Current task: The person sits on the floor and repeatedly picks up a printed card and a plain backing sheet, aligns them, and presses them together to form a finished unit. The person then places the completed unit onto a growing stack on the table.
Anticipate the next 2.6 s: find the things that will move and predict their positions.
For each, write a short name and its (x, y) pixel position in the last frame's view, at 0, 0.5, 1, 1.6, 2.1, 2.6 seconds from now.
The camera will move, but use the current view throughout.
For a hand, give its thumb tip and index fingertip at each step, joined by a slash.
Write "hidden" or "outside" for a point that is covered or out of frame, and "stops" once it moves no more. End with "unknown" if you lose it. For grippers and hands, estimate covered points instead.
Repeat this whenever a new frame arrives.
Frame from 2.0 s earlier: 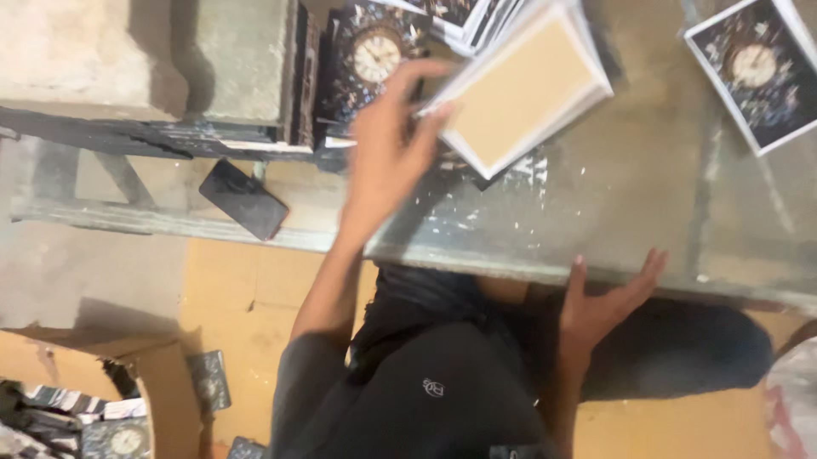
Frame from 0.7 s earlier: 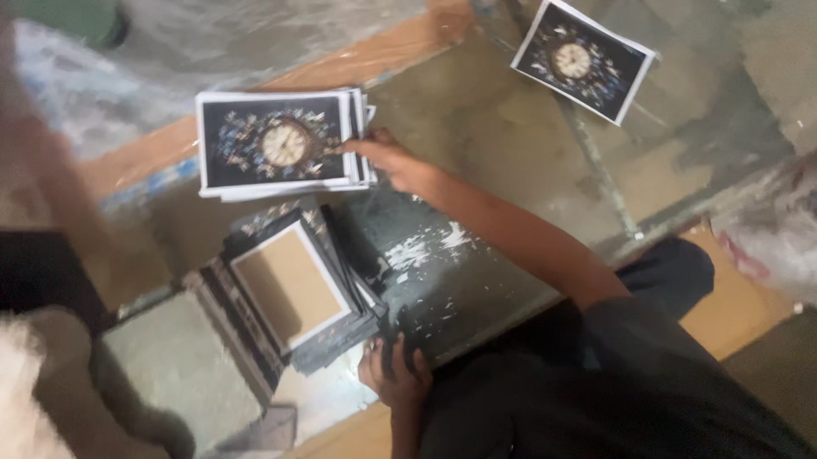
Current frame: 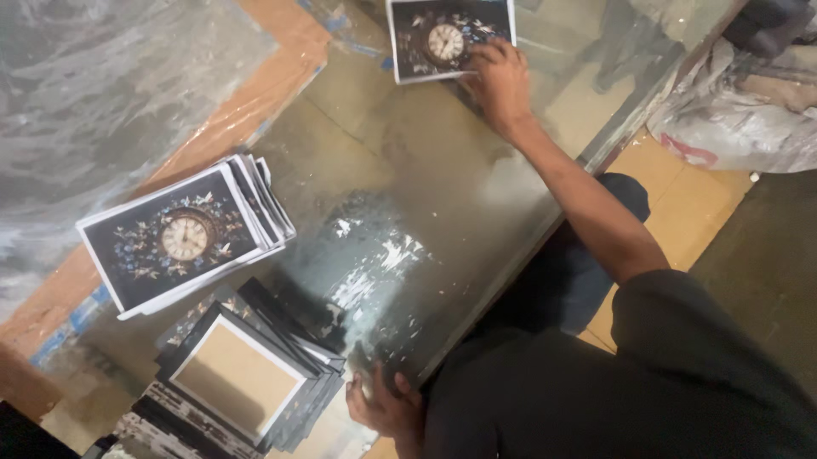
clock-print wrapped board with tan back: (452, 36) (501, 232) (504, 267) (472, 239) (472, 233) (458, 230)
left hand: (397, 371)/(375, 365) (481, 246)/(438, 194) (476, 281)/(477, 244) (448, 249)/(455, 217) (422, 252)/(414, 221) (442, 250)/(412, 217)
right hand: (467, 75)/(467, 62) (519, 198)/(512, 189) (527, 241)/(508, 226) (478, 243)/(469, 209) (487, 242)/(525, 169) (489, 248)/(520, 174)

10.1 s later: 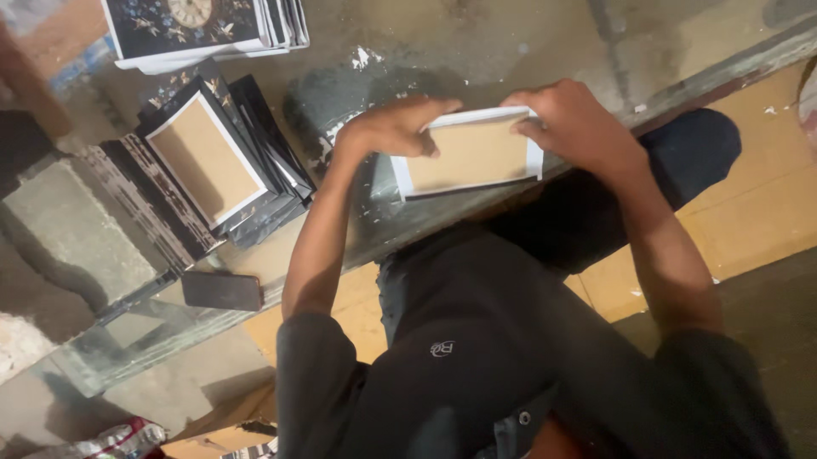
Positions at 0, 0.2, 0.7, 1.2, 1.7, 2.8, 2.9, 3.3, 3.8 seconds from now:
clock-print wrapped board with tan back: (467, 153) (462, 129) (452, 144) (473, 126) (473, 119) (464, 158) (463, 154) stops
left hand: (433, 155)/(460, 103) (420, 133)/(447, 86) (418, 155)/(429, 120) (423, 128)/(417, 80) (492, 180)/(483, 122) (422, 92)/(441, 91) (420, 88)/(440, 90) (419, 72)/(435, 80) (431, 88)/(432, 81)
right hand: (516, 128)/(507, 104) (507, 102)/(496, 82) (456, 163)/(464, 107) (458, 165)/(501, 91) (475, 162)/(511, 105) (521, 89)/(498, 105) (526, 87)/(500, 96) (516, 74)/(496, 84) (499, 82)/(497, 85)

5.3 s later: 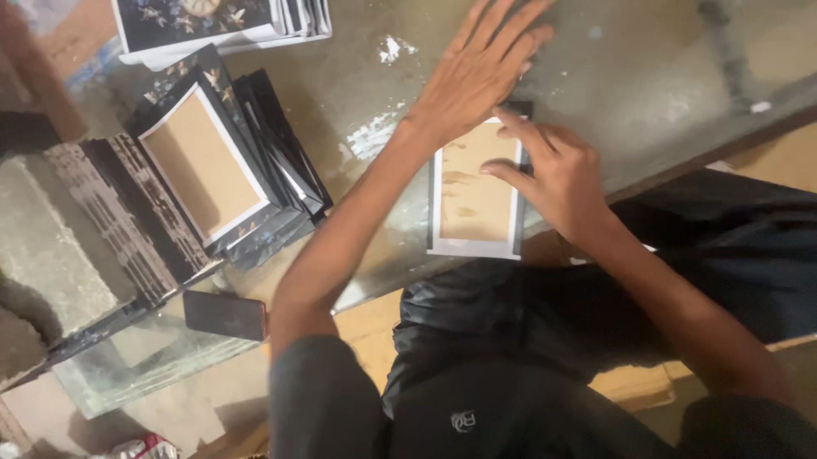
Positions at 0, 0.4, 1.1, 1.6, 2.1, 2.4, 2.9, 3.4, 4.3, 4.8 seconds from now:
clock-print wrapped board with tan back: (479, 182) (472, 183) (473, 147) (551, 73) (534, 150) (530, 151) (522, 159) (518, 167) (506, 174) (501, 168)
left hand: (524, 65)/(544, 24) (583, 80)/(613, 44) (497, 67)/(494, 61) (453, 83)/(461, 76) (479, 93)/(500, 83) (465, 90)/(495, 94) (472, 95)/(484, 94) (461, 121)/(471, 103) (478, 151)/(490, 123) (538, 70)/(562, 6)
right hand: (485, 169)/(501, 116) (480, 195)/(598, 88) (501, 188)/(611, 87) (623, 83)/(658, 45) (608, 82)/(572, 101) (620, 72)/(579, 94) (570, 98)/(561, 86) (553, 122)/(544, 82) (509, 171)/(504, 112) (502, 172)/(531, 94)

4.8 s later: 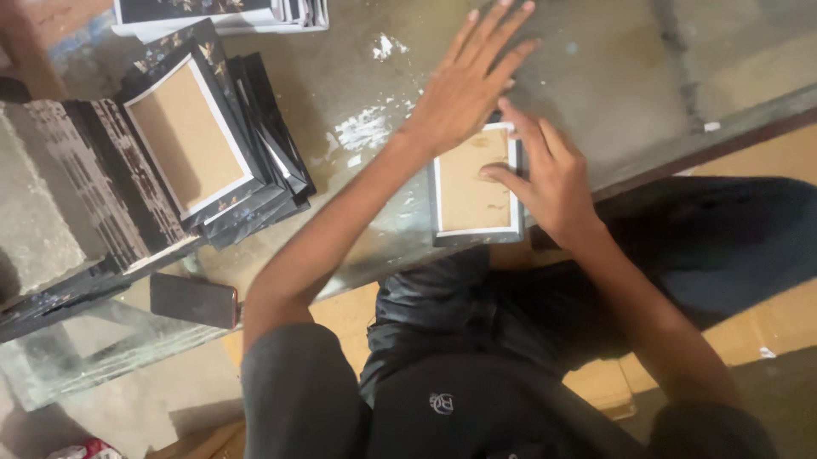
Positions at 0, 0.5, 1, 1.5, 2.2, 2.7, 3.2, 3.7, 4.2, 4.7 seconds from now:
clock-print wrapped board with tan back: (476, 176) (473, 176) (406, 130) (177, 137) (148, 123) stops
stack of white-bordered clock prints: (217, 10) (217, 10) (217, 10) (217, 10) (217, 10) (217, 10) outside outside outside outside
left hand: (514, 86)/(536, 30) (565, 51)/(594, 16) (376, 103)/(370, 72) (252, 169)/(220, 149) (436, 196)/(433, 173) (445, 217)/(434, 197) (449, 244)/(442, 233) (431, 234)/(428, 231) (443, 213)/(436, 194) (438, 198)/(431, 179)
right hand: (479, 175)/(508, 103) (471, 157)/(578, 59) (454, 191)/(502, 87) (472, 150)/(520, 66) outside outside (242, 5)/outside outside outside outside

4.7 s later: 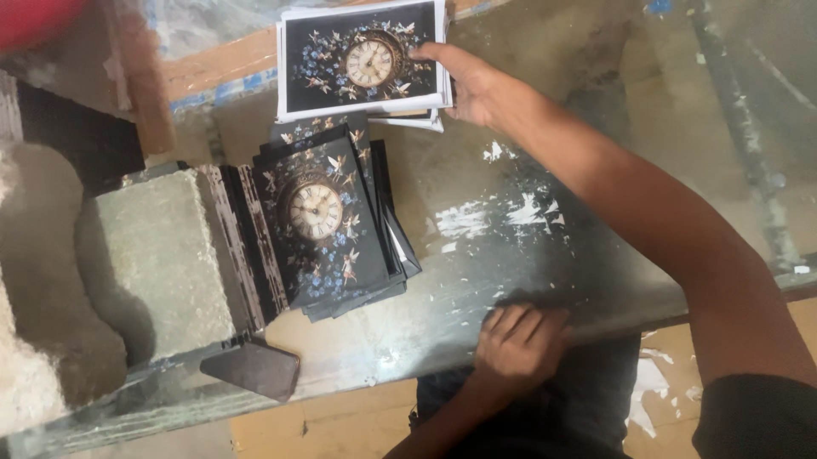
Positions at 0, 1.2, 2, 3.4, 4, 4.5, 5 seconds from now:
stack of white-bordered clock prints: (365, 64) (602, 134) (613, 139) (602, 134) (604, 132) (623, 140) (618, 135)
left hand: (562, 331)/(560, 313) (583, 250)/(592, 232) (633, 228)/(667, 208) (668, 214)/(663, 206) (670, 213)/(666, 202) (673, 197)/(664, 191) (661, 202)/(654, 195)
right hand: (415, 54)/(413, 61) (669, 194)/(714, 144) (676, 218)/(663, 213) (659, 211)/(652, 206) (665, 212)/(660, 205) (673, 229)/(709, 202) (669, 207)/(682, 185)

